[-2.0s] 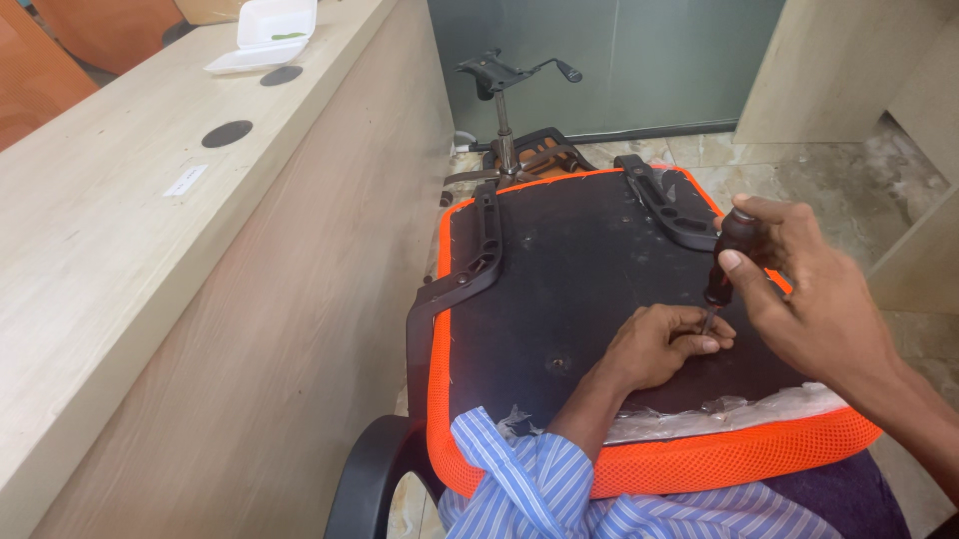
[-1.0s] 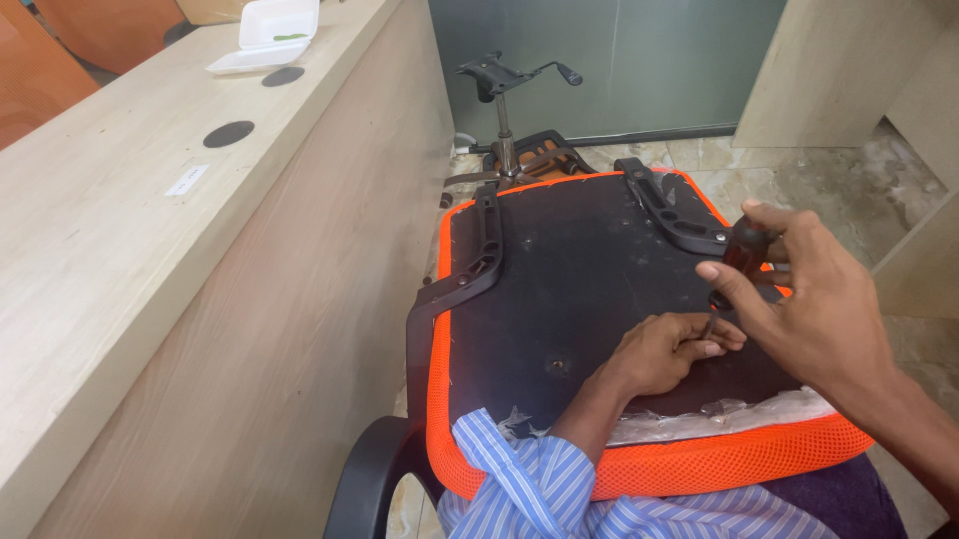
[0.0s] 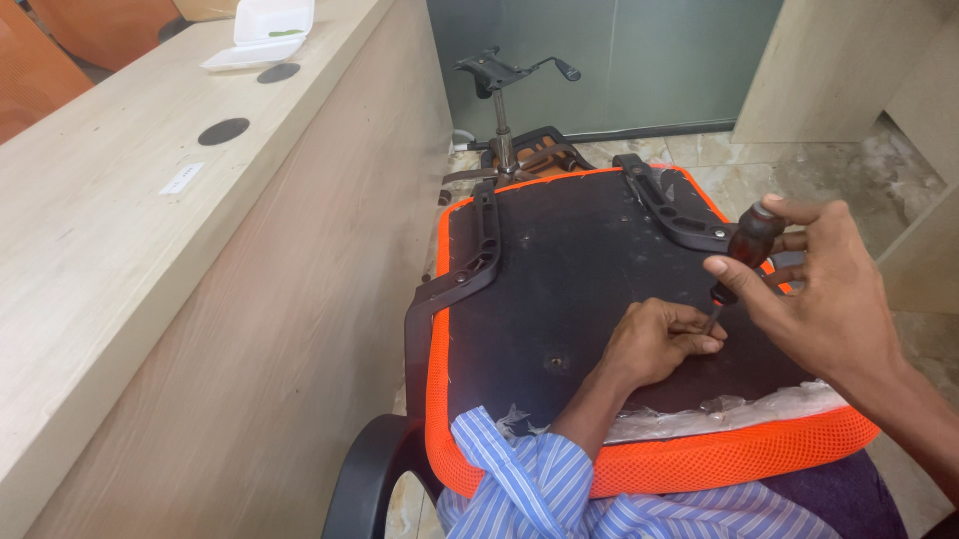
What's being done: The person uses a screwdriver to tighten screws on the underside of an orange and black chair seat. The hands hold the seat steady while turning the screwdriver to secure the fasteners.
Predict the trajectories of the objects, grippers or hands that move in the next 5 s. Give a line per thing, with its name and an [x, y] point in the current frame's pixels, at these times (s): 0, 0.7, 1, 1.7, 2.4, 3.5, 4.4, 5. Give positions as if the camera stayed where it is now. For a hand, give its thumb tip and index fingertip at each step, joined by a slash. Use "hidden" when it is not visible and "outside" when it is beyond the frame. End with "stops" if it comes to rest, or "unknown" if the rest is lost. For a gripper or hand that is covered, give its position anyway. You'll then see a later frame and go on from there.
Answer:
right hand: [717, 269]/[780, 205] [727, 265]/[754, 206] [726, 264]/[789, 214] [714, 265]/[756, 203] [709, 278]/[783, 222] [709, 283]/[752, 214] [725, 260]/[772, 204] [709, 283]/[759, 203]

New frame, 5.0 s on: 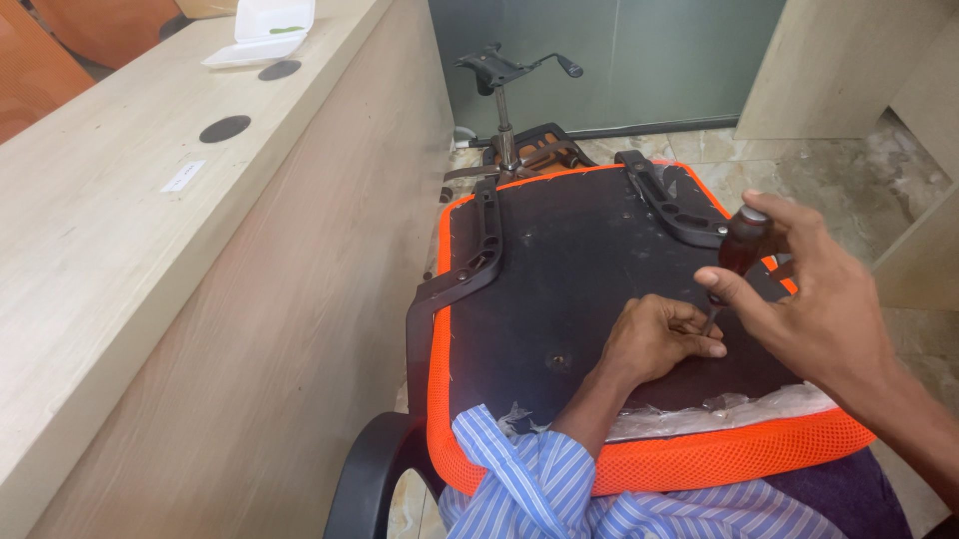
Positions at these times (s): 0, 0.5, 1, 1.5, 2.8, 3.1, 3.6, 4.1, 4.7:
right hand: [710, 280]/[760, 200] [744, 248]/[751, 190] [723, 262]/[761, 204] [706, 279]/[782, 211] [732, 252]/[773, 208] [738, 255]/[751, 196] [735, 256]/[762, 200] [707, 281]/[785, 211] [731, 259]/[750, 201]

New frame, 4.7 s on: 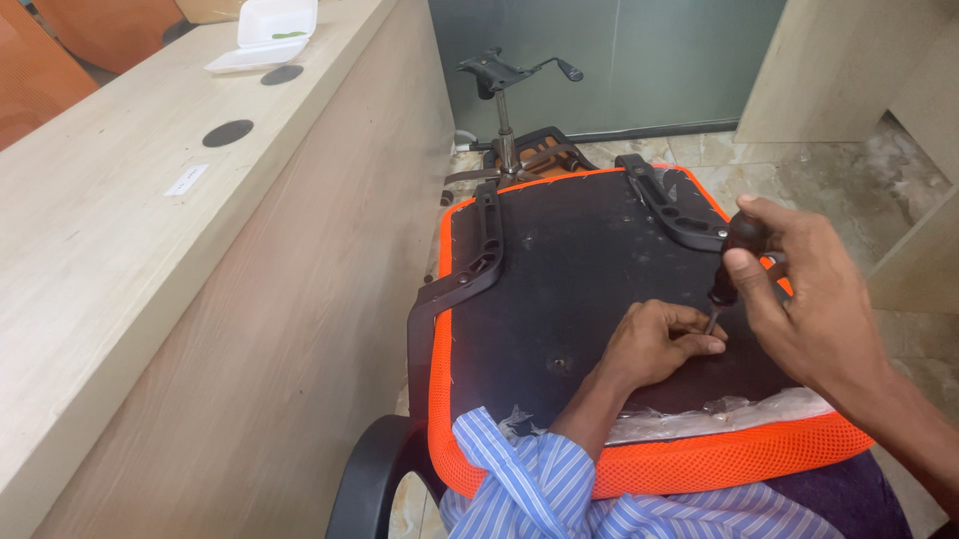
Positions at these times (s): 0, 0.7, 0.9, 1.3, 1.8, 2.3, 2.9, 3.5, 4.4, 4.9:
dark red-handled screwdriver: [733, 266] [721, 263] [720, 261] [743, 271] [741, 266] [742, 263] [746, 272] [741, 263] [739, 263] [755, 267]
right hand: [733, 261]/[751, 203] [737, 266]/[744, 202] [739, 260]/[738, 215] [706, 286]/[777, 217] [729, 260]/[773, 209] [729, 267]/[778, 209] [701, 289]/[766, 224] [736, 260]/[768, 196] [720, 281]/[774, 203] [730, 270]/[792, 204]

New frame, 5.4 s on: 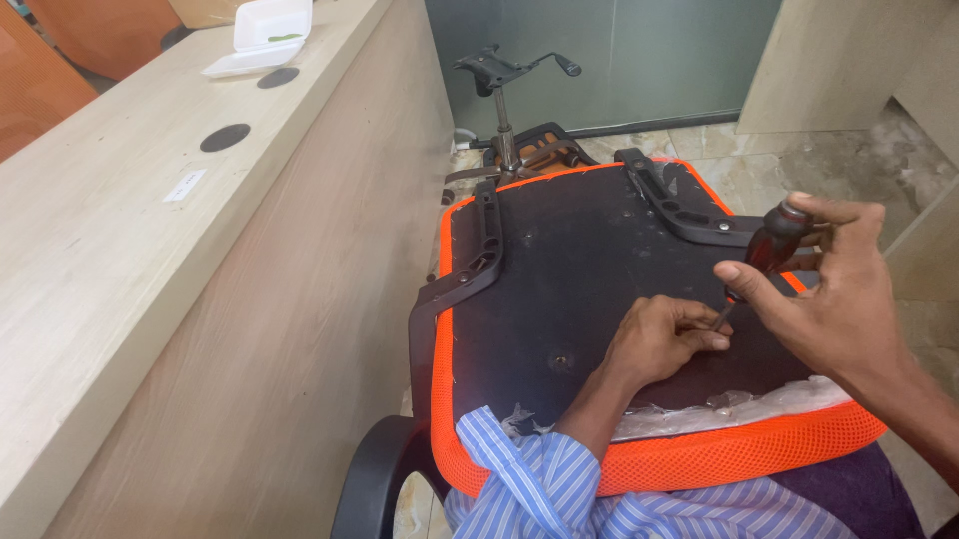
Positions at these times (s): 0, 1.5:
right hand: [723, 271]/[807, 203] [749, 252]/[783, 189]

